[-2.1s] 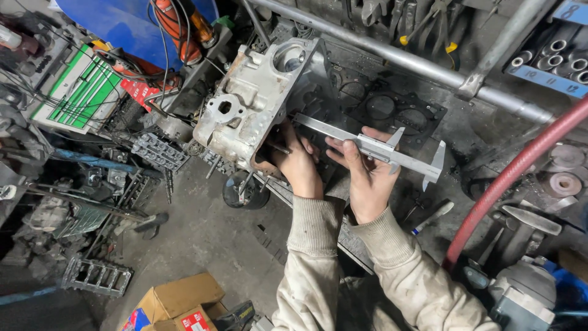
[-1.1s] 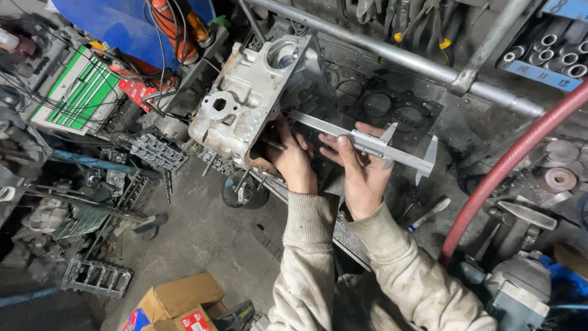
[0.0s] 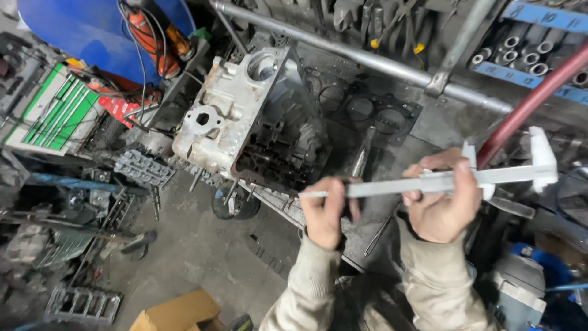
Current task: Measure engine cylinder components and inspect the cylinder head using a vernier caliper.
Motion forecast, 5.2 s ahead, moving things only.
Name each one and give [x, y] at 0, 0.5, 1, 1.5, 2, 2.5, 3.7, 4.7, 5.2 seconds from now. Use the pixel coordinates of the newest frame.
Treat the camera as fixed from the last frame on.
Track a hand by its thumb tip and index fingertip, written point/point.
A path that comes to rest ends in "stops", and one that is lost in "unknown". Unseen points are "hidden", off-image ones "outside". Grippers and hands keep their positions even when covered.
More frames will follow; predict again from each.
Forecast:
steel vernier caliper: [446, 182] [327, 255] [259, 293] [251, 304] [252, 308] [263, 297] [266, 290] [275, 299] [366, 217]
left hand: [340, 185]/[355, 189] [307, 250]/[307, 229] [240, 283]/[245, 277] [233, 313]/[241, 282] [232, 316]/[242, 285] [232, 315]/[246, 292] [237, 307]/[247, 289] [269, 296]/[261, 284] [352, 241]/[350, 224]
right hand: [466, 164]/[433, 171] [321, 288]/[308, 258] [264, 299]/[269, 297] [268, 314]/[269, 301] [271, 312]/[263, 298] [298, 321]/[309, 276] [312, 314]/[319, 277] [295, 312]/[290, 291] [375, 242]/[375, 227]

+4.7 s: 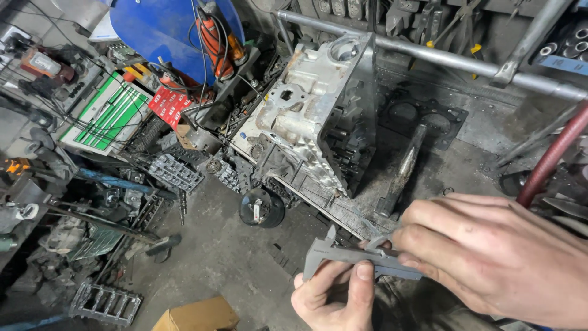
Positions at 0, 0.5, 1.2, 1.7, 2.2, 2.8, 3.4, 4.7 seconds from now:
steel vernier caliper: [379, 263] [467, 193] [511, 119] [466, 127] [438, 130] [430, 133] [431, 132] [439, 142]
left hand: [364, 265]/[354, 254] [479, 199]/[479, 181] [342, 123]/[355, 122] [337, 118]/[345, 118] [340, 119]/[351, 126] [343, 120]/[353, 126] [344, 119]/[353, 124] [358, 146]/[373, 152]
right hand: [412, 271]/[407, 248] [460, 230]/[458, 215] [510, 125]/[501, 119] [444, 119]/[447, 105] [416, 121]/[421, 111] [408, 123]/[404, 115] [407, 123]/[402, 115] [422, 135]/[417, 129]

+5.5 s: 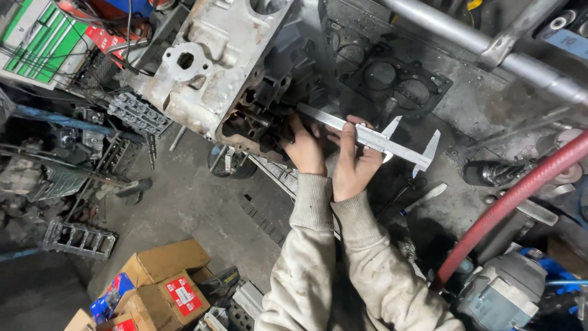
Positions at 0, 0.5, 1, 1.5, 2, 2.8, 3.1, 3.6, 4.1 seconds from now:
steel vernier caliper: [369, 137] [367, 142] [362, 146] [361, 146] [380, 156] [374, 155] [361, 158] stops
left hand: [290, 112]/[302, 119] [290, 113]/[305, 125] [290, 113]/[299, 118] [291, 115]/[303, 122] [310, 149]/[321, 156] [305, 132]/[304, 132] [299, 134]/[313, 139] [302, 133]/[314, 131] [303, 134]/[313, 130]
right hand: [348, 126]/[348, 117] [345, 130]/[345, 122] [344, 134]/[338, 123] [347, 135]/[337, 124] [367, 148]/[360, 141] [363, 146]/[358, 140] [349, 149]/[344, 144] stops

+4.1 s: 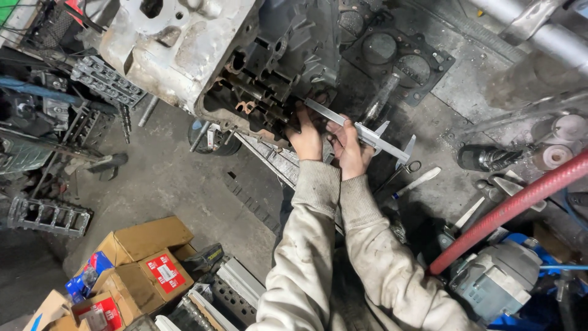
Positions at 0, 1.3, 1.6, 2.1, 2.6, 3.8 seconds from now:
steel vernier caliper: [361, 131] [365, 137] [359, 140] [356, 139] [389, 152] [235, 175]
left hand: [300, 104]/[311, 100] [300, 119]/[310, 128] [301, 114]/[308, 118] [297, 109]/[311, 120] [315, 132]/[318, 128] [216, 204]/[224, 173]
right hand: [349, 122]/[341, 117] [352, 128]/[344, 121] [348, 130]/[340, 122] [341, 130]/[336, 122] [376, 137]/[362, 131] [242, 183]/[242, 190]

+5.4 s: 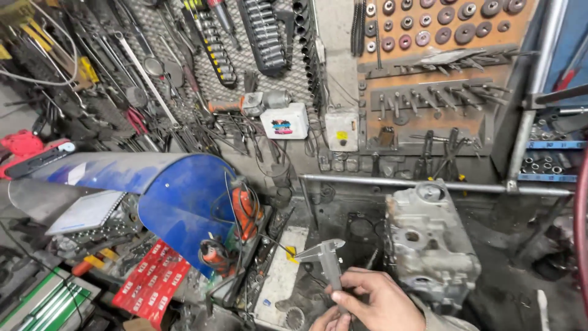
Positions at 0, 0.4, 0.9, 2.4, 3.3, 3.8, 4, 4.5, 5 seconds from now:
steel vernier caliper: [334, 276] [301, 180] [412, 192] [334, 29] hidden hidden hidden hidden hidden
dirty gray rag: [299, 302] [299, 302] [299, 302] [299, 302] [299, 302] [299, 302] [299, 302] [299, 302] [310, 295]
left hand: [339, 310]/[334, 298] [293, 208]/[292, 201] [366, 151]/[368, 145] [360, 104]/[352, 88] [255, 196]/[259, 185] [258, 249]/[265, 233] [342, 288]/[347, 273] outside/[340, 327] [307, 298]/[298, 291]
right hand: [337, 296]/[329, 291] [292, 189]/[298, 194] [400, 197]/[411, 186] [323, 38]/[344, 37] [192, 207]/[207, 201] [307, 330]/[310, 316] outside outside [318, 324]/[315, 294]

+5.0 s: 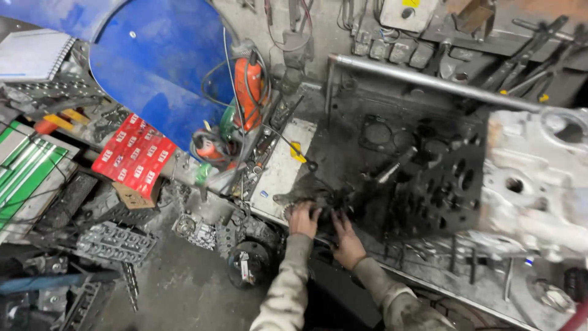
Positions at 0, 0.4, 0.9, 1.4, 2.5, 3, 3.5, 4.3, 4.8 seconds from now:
dirty gray rag: [311, 198] [301, 190] [283, 194] [300, 207] [300, 207] [300, 207] [300, 207] hidden hidden
thin metal rod: hidden hidden hidden hidden hidden [418, 313] [407, 312] outside outside
left hand: [320, 212]/[310, 203] [301, 210]/[282, 188] [297, 197]/[291, 179] [368, 239]/[368, 235] [384, 278]/[383, 272] outside/[427, 320] outside outside outside
right hand: [330, 241]/[331, 212] [302, 212]/[309, 193] [316, 217]/[319, 209] [406, 302]/[414, 302] [482, 316]/[464, 289] outside outside outside outside

